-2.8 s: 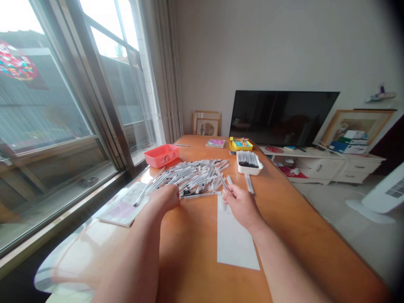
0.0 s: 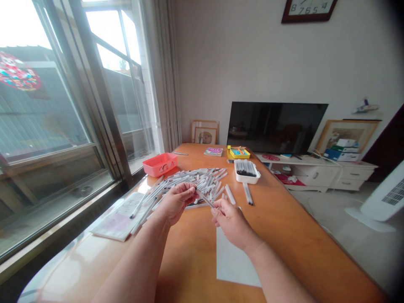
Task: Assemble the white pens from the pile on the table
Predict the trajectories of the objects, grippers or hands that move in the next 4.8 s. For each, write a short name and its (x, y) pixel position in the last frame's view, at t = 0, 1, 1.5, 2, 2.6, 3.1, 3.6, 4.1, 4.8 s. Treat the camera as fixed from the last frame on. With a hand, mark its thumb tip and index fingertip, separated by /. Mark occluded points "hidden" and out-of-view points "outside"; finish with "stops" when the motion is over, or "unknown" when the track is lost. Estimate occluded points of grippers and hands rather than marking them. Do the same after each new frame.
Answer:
white pen with dark tip: (206, 199) (205, 199) (205, 199) (207, 199) (207, 201) (209, 204) (209, 205) (209, 204) (212, 214)
left hand: (196, 188)/(196, 190) (195, 184)/(199, 186) (195, 185)/(200, 184) (198, 187)/(198, 187) (197, 185)/(197, 189) (198, 185)/(199, 186) (200, 188)/(199, 188) (199, 185)/(203, 187) (203, 189)/(206, 191)
right hand: (213, 209)/(211, 210) (212, 206)/(211, 216) (212, 205)/(209, 215) (212, 207)/(213, 212) (213, 205)/(210, 216) (214, 202)/(208, 214) (211, 206)/(210, 215) (213, 203)/(209, 215) (212, 206)/(205, 216)

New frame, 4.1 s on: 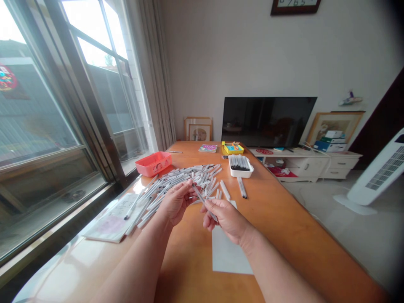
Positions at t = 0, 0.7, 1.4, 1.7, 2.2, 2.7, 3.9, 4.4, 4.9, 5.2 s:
white pen with dark tip: (203, 200) (206, 210) (240, 192) (242, 191) (242, 190) (232, 188) (226, 191) stops
left hand: (192, 183)/(196, 184) (196, 186)/(199, 188) (217, 203)/(220, 203) (232, 215)/(237, 212) (223, 199)/(224, 194) (209, 191)/(209, 189) stops
right hand: (206, 199)/(203, 211) (205, 202)/(199, 213) (240, 181)/(240, 184) (245, 179)/(244, 183) (244, 179)/(244, 185) (232, 183)/(234, 185) (225, 186)/(223, 192) (224, 187)/(222, 191) (222, 189)/(220, 192) (221, 189)/(219, 192)

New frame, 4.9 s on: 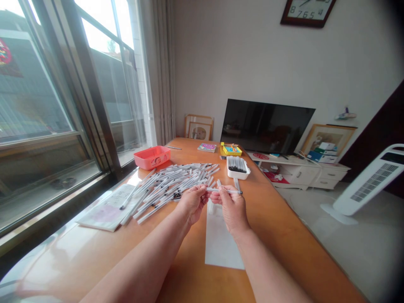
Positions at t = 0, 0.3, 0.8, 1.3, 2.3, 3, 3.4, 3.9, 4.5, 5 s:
white pen with dark tip: (223, 191) (223, 191) (222, 191) (218, 187) (199, 188) (201, 188) (200, 184) (205, 183) (210, 190) (204, 190)
left hand: (206, 187)/(207, 187) (206, 187)/(206, 186) (206, 187)/(206, 186) (203, 184)/(201, 180) (189, 171)/(199, 180) (192, 171)/(198, 178) (184, 170)/(201, 171) (199, 174)/(199, 171) (200, 174)/(199, 173) (195, 172)/(193, 172)
right hand: (221, 187)/(218, 190) (220, 187)/(217, 190) (219, 187)/(216, 190) (221, 184)/(216, 186) (203, 197)/(198, 198) (204, 198)/(201, 198) (209, 191)/(204, 203) (214, 188)/(207, 197) (218, 185)/(209, 196) (211, 198)/(212, 202)

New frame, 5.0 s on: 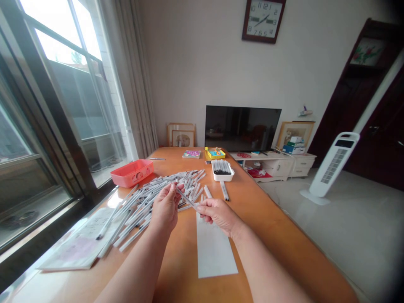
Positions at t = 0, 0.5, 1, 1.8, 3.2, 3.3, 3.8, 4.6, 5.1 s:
white pen with dark tip: (189, 201) (206, 186) (229, 189) stops
white pen barrel: (202, 200) (202, 200) (202, 200) (202, 200) (202, 200) (202, 200) (205, 201) (213, 200) (218, 195)
left hand: (178, 184)/(177, 183) (180, 186)/(178, 184) (178, 189)/(176, 189) (180, 190)/(178, 191) (201, 219)/(199, 216) (199, 218)/(198, 215) (194, 210)/(195, 214) (181, 202)/(183, 202) (185, 204)/(187, 205)
right hand: (198, 208)/(199, 212) (216, 193)/(217, 197) (235, 196)/(235, 199) (234, 198)/(232, 193) (213, 203)/(213, 206) (213, 202)/(213, 206) (213, 200)/(213, 205) (216, 190)/(216, 196) (215, 190)/(216, 197)

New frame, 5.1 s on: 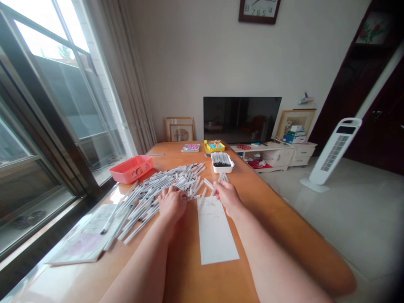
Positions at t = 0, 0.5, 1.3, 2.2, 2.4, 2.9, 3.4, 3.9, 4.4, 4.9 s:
white pen barrel: (217, 186) (215, 185) (191, 206) (192, 202) (191, 202) (194, 195) (193, 198) (191, 198) (200, 191) (203, 183)
left hand: (185, 197)/(187, 198) (182, 188)/(184, 188) (168, 179)/(159, 173) (175, 181)/(165, 175) (177, 182)/(167, 176) (183, 182)/(183, 182) (188, 184)/(190, 185) (187, 183)/(190, 183) (179, 181)/(180, 182) (167, 193)/(172, 192)
right hand: (214, 182)/(215, 188) (212, 182)/(213, 189) (195, 214)/(199, 218) (196, 210)/(202, 214) (196, 209)/(202, 214) (198, 201)/(202, 208) (209, 188)/(207, 194) (201, 195)/(202, 198) (202, 195)/(205, 199) (206, 192)/(208, 197)

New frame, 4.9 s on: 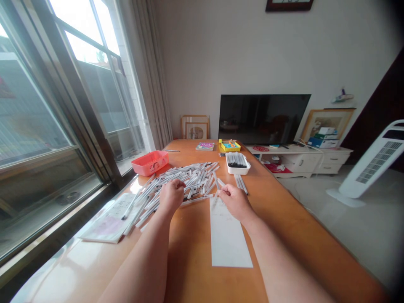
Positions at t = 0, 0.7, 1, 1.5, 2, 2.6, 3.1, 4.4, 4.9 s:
white pen barrel: (217, 182) (218, 182) (218, 182) (217, 183) (212, 200) (211, 197) (211, 198) (204, 192) (205, 193)
long white pen: (199, 199) (199, 199) (199, 199) (197, 208) stops
left hand: (181, 188)/(186, 188) (183, 193)/(183, 192) (184, 193)/(185, 196) (188, 194)/(188, 197) stops
right hand: (220, 192)/(221, 197) (220, 191)/(221, 195) (221, 191)/(221, 196) (220, 192)/(220, 196) (212, 202)/(214, 204) stops

